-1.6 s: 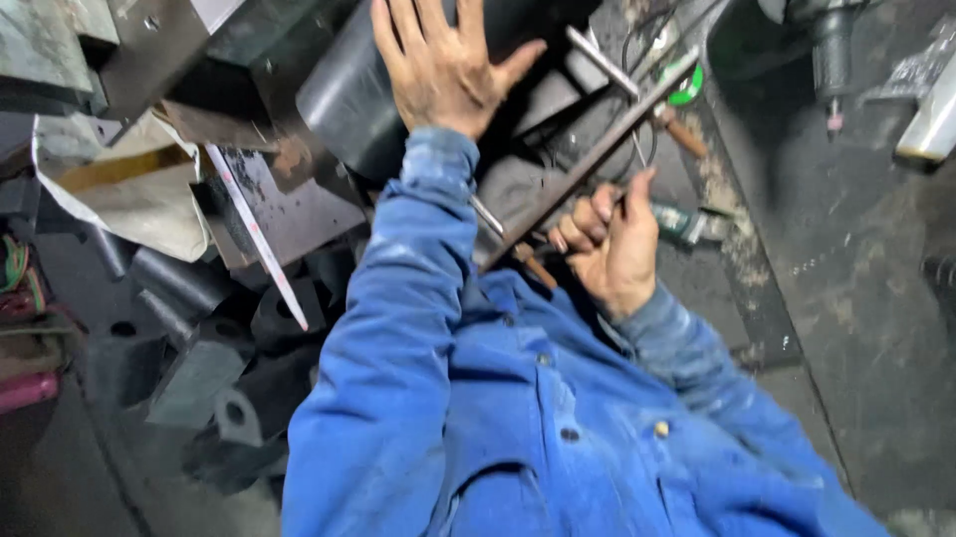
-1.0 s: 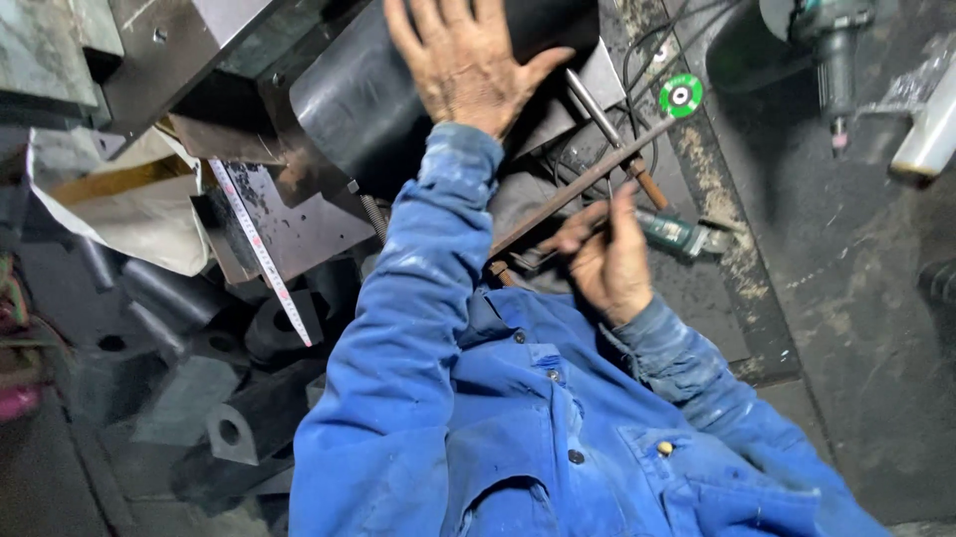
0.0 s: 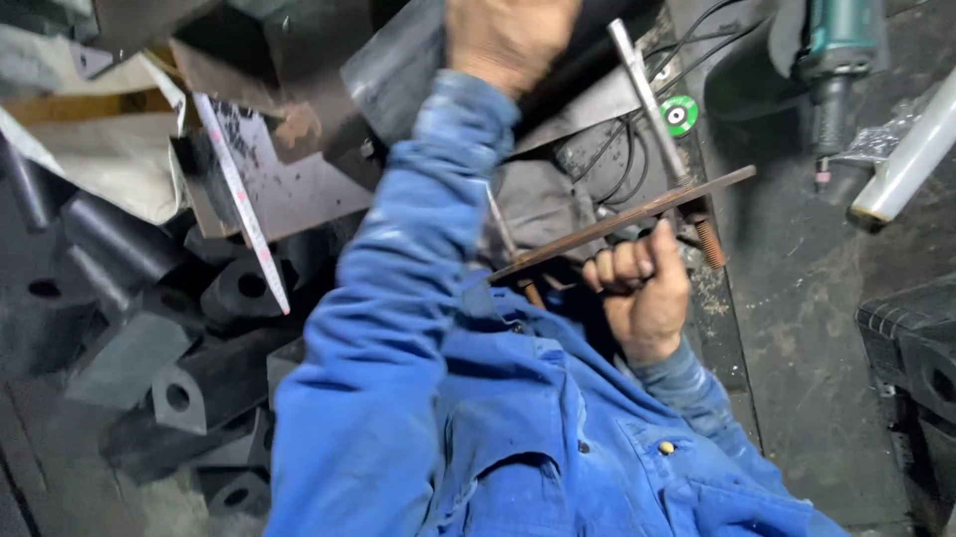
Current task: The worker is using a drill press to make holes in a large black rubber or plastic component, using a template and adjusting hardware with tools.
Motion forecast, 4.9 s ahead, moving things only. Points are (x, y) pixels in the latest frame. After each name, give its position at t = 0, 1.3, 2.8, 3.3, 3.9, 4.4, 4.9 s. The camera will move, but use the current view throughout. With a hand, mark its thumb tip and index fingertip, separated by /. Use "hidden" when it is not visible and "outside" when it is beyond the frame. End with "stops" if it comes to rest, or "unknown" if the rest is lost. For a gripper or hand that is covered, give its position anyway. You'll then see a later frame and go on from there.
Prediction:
rusty metal template with two pins: (624, 221) (646, 272) hidden (225, 233) (264, 211) (245, 241) (245, 241)
large black rubber block: hidden (453, 119) (481, 107) (481, 107) (481, 107) (481, 107) (584, 52)
right hand: (670, 229)/(647, 277) (643, 303)/(634, 299) unknown

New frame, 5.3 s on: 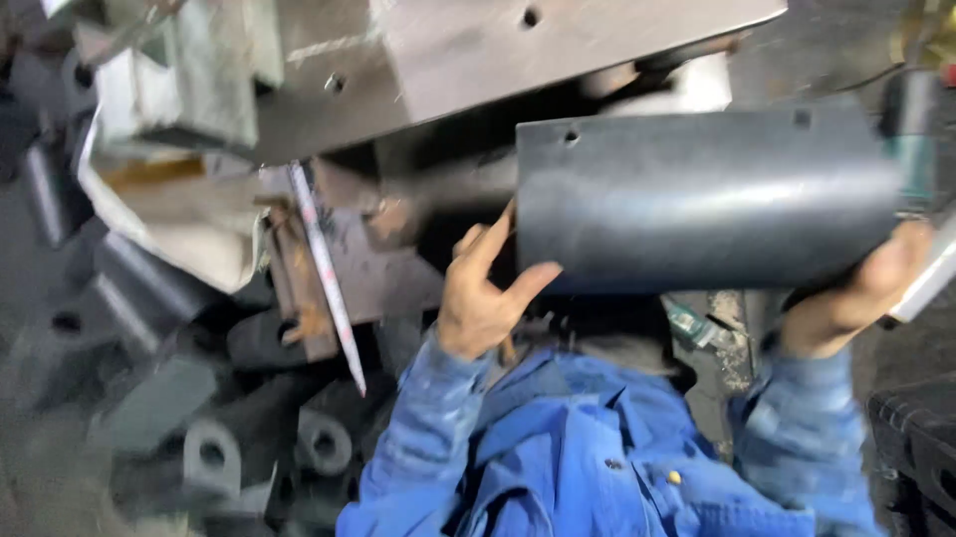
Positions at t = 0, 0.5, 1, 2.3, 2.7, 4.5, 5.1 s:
large black rubber block: (702, 201) (688, 248) (688, 216) (495, 167) (487, 184) (463, 200) (452, 192)
left hand: (549, 274)/(516, 209) (553, 257)/(532, 212) (546, 229)/(528, 196) (512, 131)/(456, 89) (529, 138)/(464, 89) (486, 151)/(451, 111) (480, 146)/(450, 110)
right hand: (892, 243)/(864, 218) (834, 298)/(833, 285) (851, 249)/(839, 237) (649, 82)/(626, 56) (617, 92)/(606, 94) unknown

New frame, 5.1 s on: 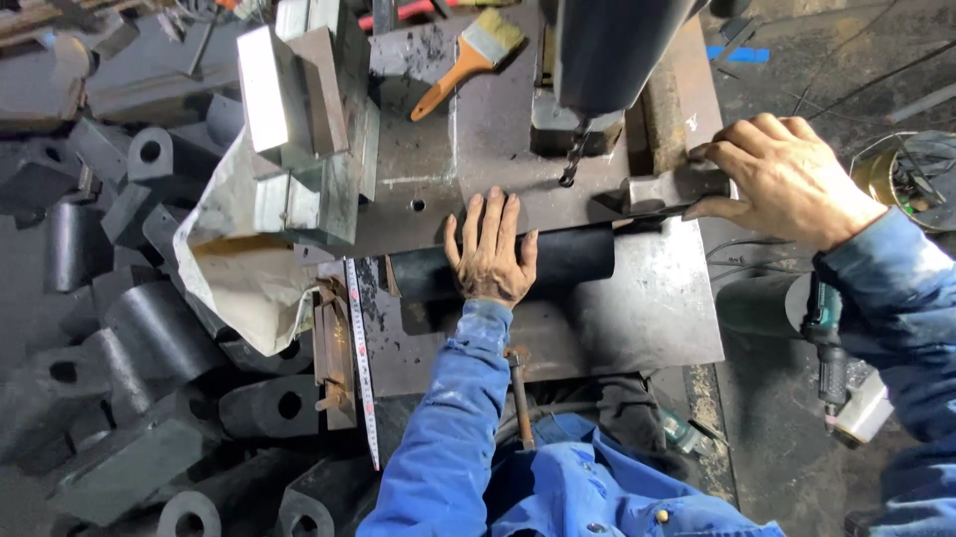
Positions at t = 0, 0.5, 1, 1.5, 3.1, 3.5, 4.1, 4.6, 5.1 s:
red and grey drill press head: (615, 45) (615, 45) (619, 57) (614, 38) (621, 76) (609, 79) (654, 78) (580, 63) (590, 24)
right hand: (695, 216)/(700, 147) (657, 20)/(649, 2) (810, 75)/(807, 65) (661, 54)/(660, 24) (862, 133)/(873, 103) (741, 37)/(753, 70) outside/(754, 17) (829, 30)/(811, 54) (818, 21)/(779, 43)

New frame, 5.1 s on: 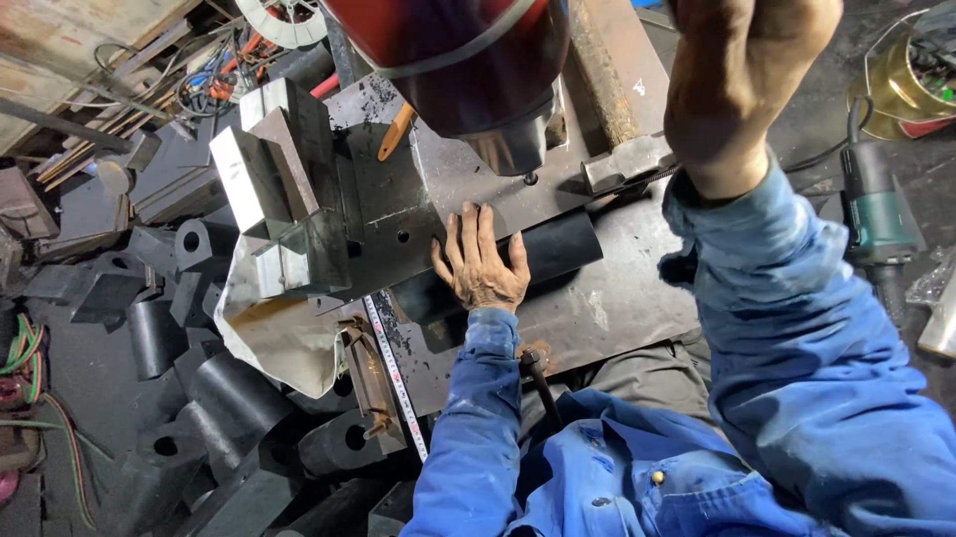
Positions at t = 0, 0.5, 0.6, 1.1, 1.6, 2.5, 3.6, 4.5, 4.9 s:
large black rubber block: (497, 268) (494, 265) (496, 268) (500, 276) (504, 277) (510, 262) (509, 252) (498, 289) (498, 289)
open-ended steel wrench: hidden hidden hidden hidden hidden hidden (742, 245) (558, 500) (574, 481)
red and grey drill press head: (471, 67) (479, 85) (489, 92) (551, 95) (517, 123) (517, 123) (517, 123) hidden hidden
left hand: (515, 233)/(485, 207) (512, 229)/(479, 202) (513, 229)/(480, 202) (514, 233)/(481, 205) (511, 233)/(482, 208) (507, 231)/(482, 209) (518, 259)/(495, 235) (495, 513)/(488, 478) (512, 512)/(531, 472)
right hand: outside/(697, 11) (642, 17)/(629, 9) (635, 10)/(628, 14) (709, 20)/(708, 26) (714, 228)/(741, 197) (665, 183)/(682, 156) (776, 273)/(773, 262) (617, 495)/(605, 479) (636, 464)/(622, 448)

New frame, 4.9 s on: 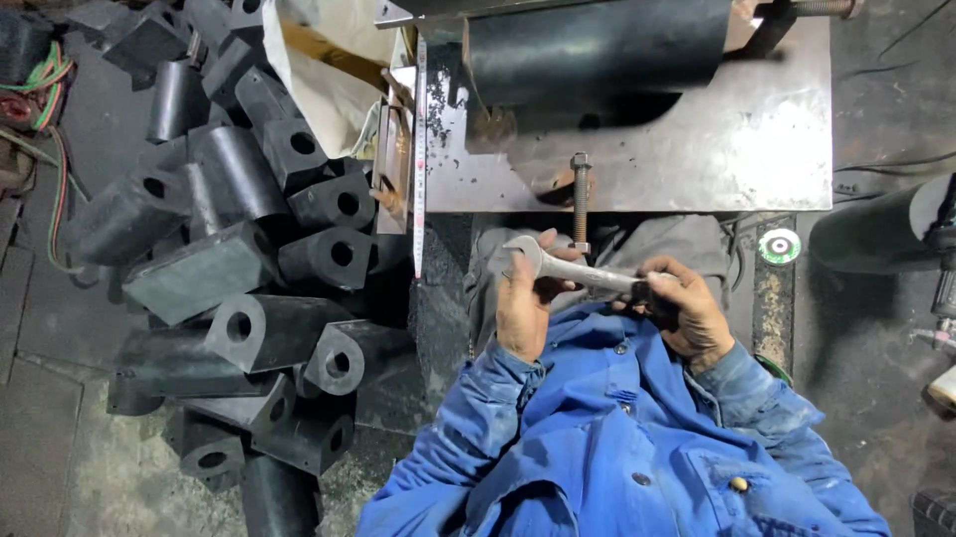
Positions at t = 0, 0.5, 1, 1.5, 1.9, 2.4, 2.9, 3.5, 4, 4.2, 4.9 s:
open-ended steel wrench: (586, 274) (686, 261) (682, 256) (656, 237) (668, 243) (659, 231) (655, 239) (538, 229) (670, 212) (670, 214) (654, 219)
long rusty threaded bolt: (580, 204) (580, 204) (572, 190) (578, 190) (579, 188) (578, 185) (572, 185) (580, 175) (581, 185) (579, 189) (589, 192)
left hand: (524, 259)/(553, 241) (546, 246)/(568, 248) (564, 233)/(581, 239) (558, 236)/(576, 232) (553, 231)/(578, 229) (552, 231)/(573, 234) (548, 230)/(571, 221) (551, 238)/(564, 232) (572, 239)/(576, 221) stops
right hand: (648, 285)/(636, 280) (687, 257)/(677, 252) (680, 250)/(673, 245) (661, 236)/(654, 239) (629, 235)/(630, 230) (657, 220)/(646, 225) (603, 235)/(619, 213) (552, 235)/(548, 216) (597, 220)/(603, 211) (618, 219)/(608, 216) (607, 235)/(605, 223)

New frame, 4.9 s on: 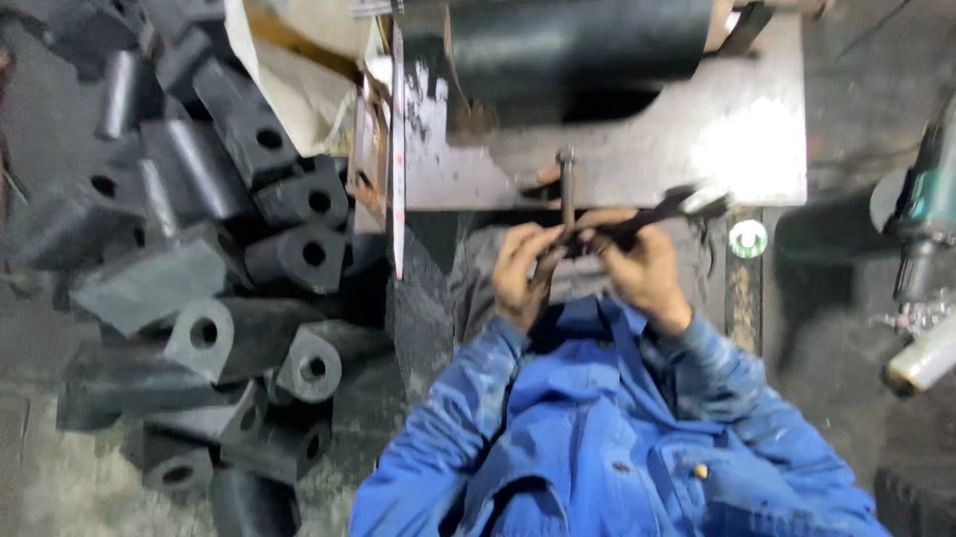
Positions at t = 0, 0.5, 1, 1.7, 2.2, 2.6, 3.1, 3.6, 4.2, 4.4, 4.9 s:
open-ended steel wrench: (635, 224) (676, 231) (671, 232) (614, 234) (514, 251) (680, 237) (690, 227) (538, 216) (506, 215) (500, 215) (492, 220)
left hand: (558, 251)/(555, 233) (564, 250)/(569, 229) (565, 250)/(568, 232) (551, 253)/(550, 235) (552, 260)/(543, 235) (593, 258)/(578, 222) (605, 252)/(601, 222) (570, 243)/(559, 222) (541, 238)/(549, 209) (534, 235)/(550, 208) (544, 241)/(555, 218)
right hand: (588, 241)/(586, 229) (622, 246)/(622, 234) (619, 242)/(619, 233) (593, 241)/(590, 229) (516, 256)/(524, 241) (679, 207)/(660, 237) (649, 223)/(634, 207) (518, 266)/(545, 194) (504, 274)/(520, 200) (503, 275)/(518, 199) (506, 272)/(512, 205)

